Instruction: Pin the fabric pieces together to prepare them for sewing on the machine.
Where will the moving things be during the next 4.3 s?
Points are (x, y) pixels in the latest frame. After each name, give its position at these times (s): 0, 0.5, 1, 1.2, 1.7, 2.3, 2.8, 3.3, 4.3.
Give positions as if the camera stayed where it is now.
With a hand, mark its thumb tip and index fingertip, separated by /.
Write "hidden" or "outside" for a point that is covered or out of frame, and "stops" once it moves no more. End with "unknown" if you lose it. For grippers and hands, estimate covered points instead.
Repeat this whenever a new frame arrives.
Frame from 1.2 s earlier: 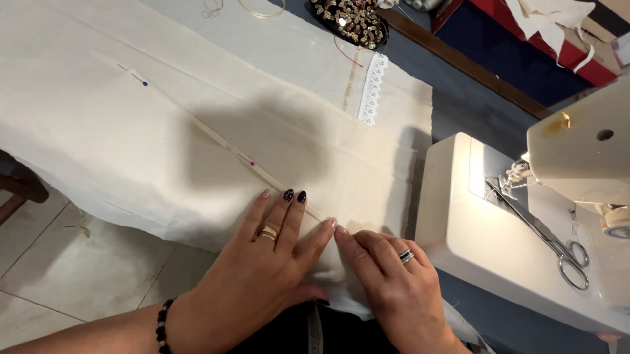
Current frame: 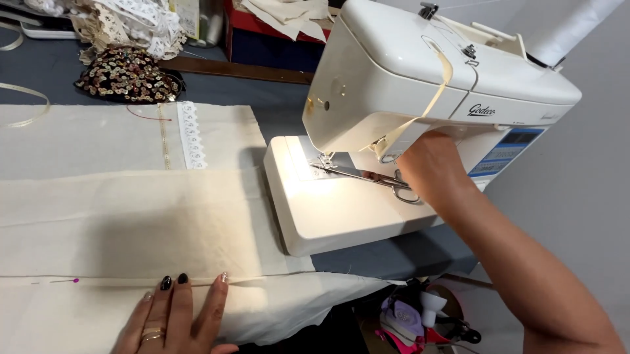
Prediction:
cream fabric piece with pinned fold: (138, 270) (131, 273) (131, 275) (128, 274) (77, 270) (87, 271) (90, 262) (86, 266) (86, 266)
left hand: outside/(220, 279) outside/(220, 280) outside/(219, 282) outside/(219, 282) (237, 338)/(229, 268) (244, 316)/(215, 283) (216, 277)/(205, 273) (204, 268)/(208, 282) (208, 274)/(204, 288)
right hand: (394, 159)/(399, 152) (401, 137)/(395, 139) (399, 144)/(401, 144) (394, 150)/(399, 149) (356, 273)/(341, 270) (242, 257)/(234, 245) (245, 268)/(243, 263) (243, 270)/(240, 268) (240, 280)/(230, 277)

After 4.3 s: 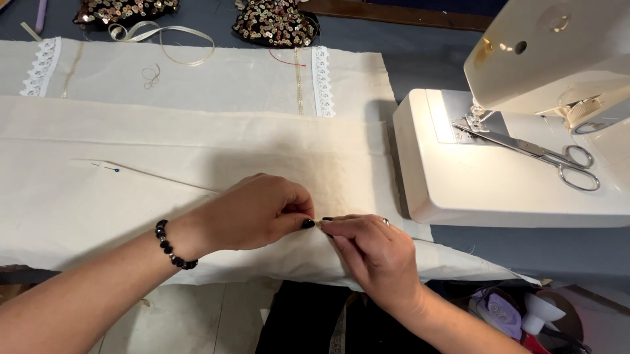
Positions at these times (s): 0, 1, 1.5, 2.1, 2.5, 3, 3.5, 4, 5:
cream fabric piece with pinned fold: (212, 189) (211, 194) (214, 192) (218, 186) (246, 186) (228, 212) (192, 200) (182, 210) (174, 213)
small sewing pin: (319, 222) (322, 230) (318, 232) (308, 207) (275, 202) (235, 195) hidden hidden hidden
left hand: (306, 220)/(301, 232) (304, 224)/(308, 236) (303, 226)/(308, 233) (272, 197)/(261, 197) (200, 205)/(173, 189) (143, 182)/(102, 176) (268, 228)/(297, 209) (265, 236)/(283, 232) (227, 229)/(255, 243)
right hand: (336, 233)/(327, 228) (338, 233)/(333, 231) (332, 233)/(330, 230) (422, 248)/(429, 246) (457, 276)/(464, 266) (471, 254)/(473, 251) (366, 239)/(346, 213) (346, 241)/(327, 233) (314, 236)/(303, 230)

